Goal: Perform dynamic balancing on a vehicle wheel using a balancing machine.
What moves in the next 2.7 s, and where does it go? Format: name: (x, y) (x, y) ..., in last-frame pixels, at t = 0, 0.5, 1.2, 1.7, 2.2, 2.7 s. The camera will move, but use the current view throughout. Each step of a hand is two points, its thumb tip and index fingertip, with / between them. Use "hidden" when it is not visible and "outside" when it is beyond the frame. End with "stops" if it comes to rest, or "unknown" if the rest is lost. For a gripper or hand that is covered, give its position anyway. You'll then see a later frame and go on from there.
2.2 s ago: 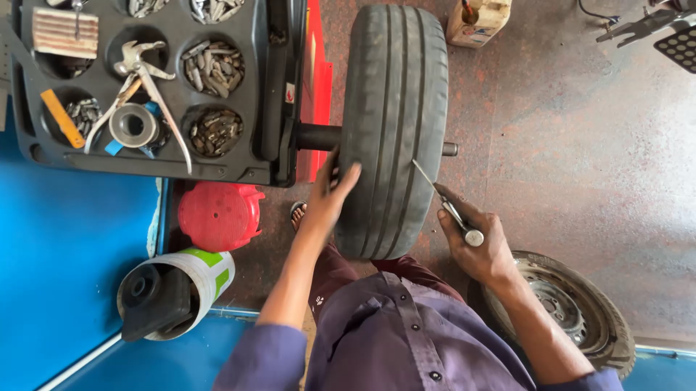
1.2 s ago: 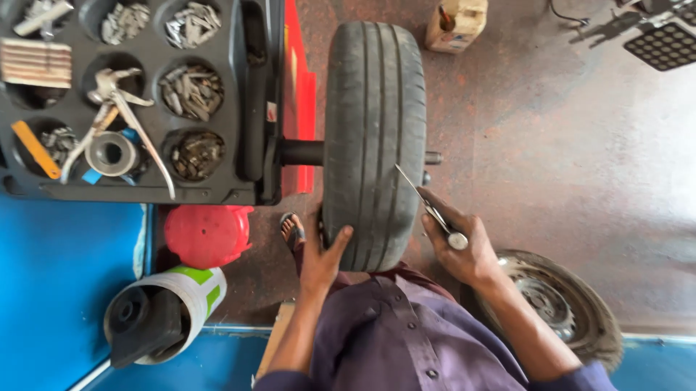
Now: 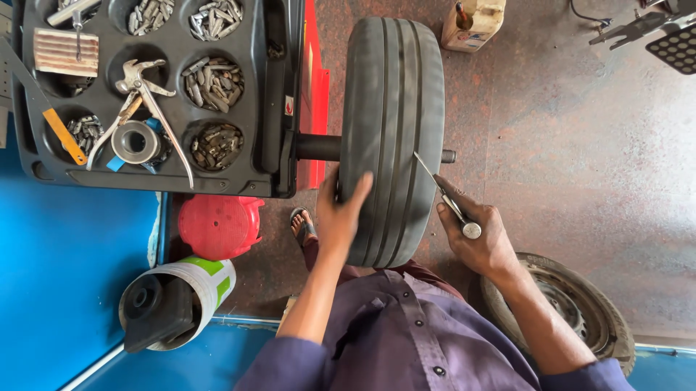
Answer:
car wheel with grey treaded tyre: (391, 141) (393, 144) (396, 145) (391, 146) (380, 145) (373, 118)
metal T-handle tyre awl: (455, 209) (455, 205) (452, 201) (440, 200) (201, 73) (173, 28)
left hand: (368, 179)/(344, 163) (372, 231)/(341, 200) (367, 173)/(349, 160) (374, 198)/(339, 163) (371, 192)/(370, 176) (348, 213)/(342, 174)
right hand: (442, 208)/(441, 178) (441, 204)/(440, 173) (439, 199)/(442, 169) (430, 199)/(435, 164) (211, 123)/(207, 83) (195, 75)/(170, 39)

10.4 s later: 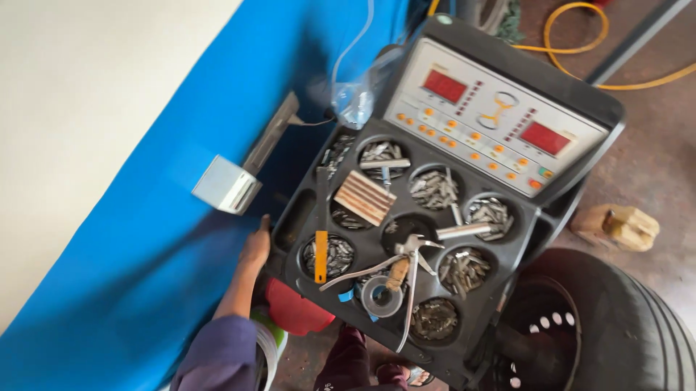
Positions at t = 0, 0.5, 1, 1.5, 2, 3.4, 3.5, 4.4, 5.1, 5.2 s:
small black wheel cap: hidden outside outside (535, 282) (547, 254) hidden hidden hidden hidden hidden
balancer's sliding distance gauge arm: hidden hidden hidden (519, 376) (515, 341) (526, 344) (527, 345) (522, 346) (545, 360) (545, 360)
left hand: (266, 215)/(262, 229) (380, 216)/(368, 194) (443, 174)/(413, 148) (502, 325)/(499, 315) (514, 347)/(511, 340) (529, 346)/(524, 335) (530, 346)/(526, 336) (531, 344)/(526, 337) (564, 354)/(557, 351) (566, 354)/(558, 350)

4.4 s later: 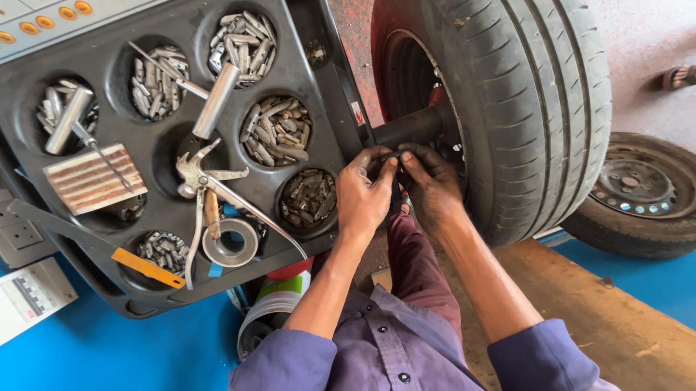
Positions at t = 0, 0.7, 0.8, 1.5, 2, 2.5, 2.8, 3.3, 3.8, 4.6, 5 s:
balancer's sliding distance gauge arm: (396, 163) (424, 156) (425, 156) (431, 157) (433, 161) (434, 163) (433, 164) (373, 154) (372, 182) stops
left hand: (393, 160)/(390, 154) (427, 142)/(423, 141) (428, 139)/(423, 139) (436, 141)/(431, 136) (436, 139)/(429, 133) (436, 143)/(429, 133) (431, 145)/(423, 131) (374, 150)/(367, 145) (362, 192)/(344, 162) (99, 81)/(47, 70) (93, 79)/(54, 72)
right hand: (407, 158)/(402, 150) (426, 193)/(435, 188) (427, 192)/(437, 189) (432, 189)/(439, 181) (433, 186)/(441, 182) (434, 189)/(443, 179) (434, 191)/(441, 183) (385, 133)/(381, 137) (304, 52)/(309, 24) (343, 206)/(353, 172) (341, 207)/(353, 173)

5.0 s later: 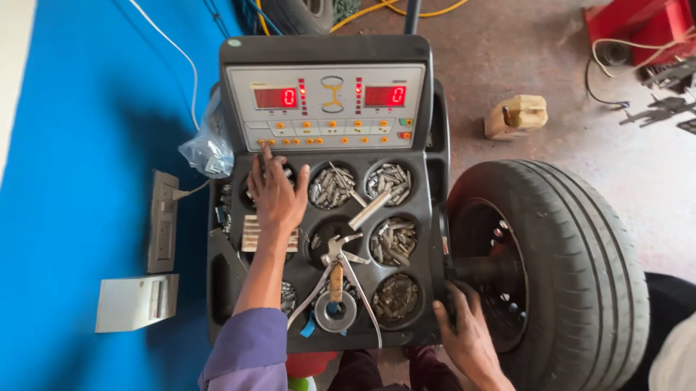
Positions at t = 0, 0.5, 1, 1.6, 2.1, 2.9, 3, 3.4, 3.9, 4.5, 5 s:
right hand: (437, 306)/(450, 282) (415, 266)/(431, 242) (502, 261)/(528, 237) (532, 251)/(575, 229) (529, 251)/(571, 230) (529, 250)/(572, 229) (529, 250)/(572, 228) (528, 249)/(571, 227) (528, 248)/(571, 228) (527, 250)/(570, 228) (527, 247)/(570, 234)

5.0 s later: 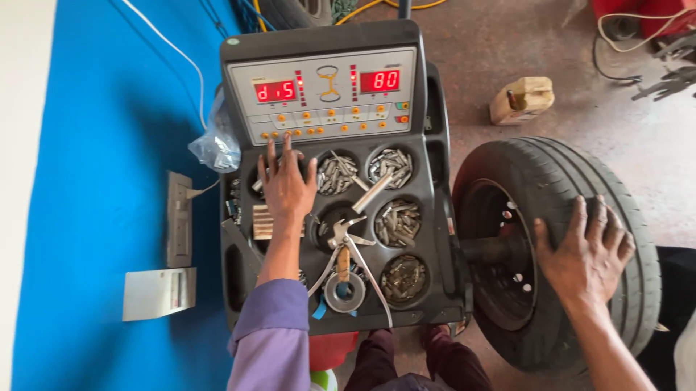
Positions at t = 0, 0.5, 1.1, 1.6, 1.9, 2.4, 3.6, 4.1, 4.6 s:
left hand: (313, 161)/(293, 144) (316, 161)/(307, 159) (322, 160)/(314, 158) (329, 161)/(319, 159) stops

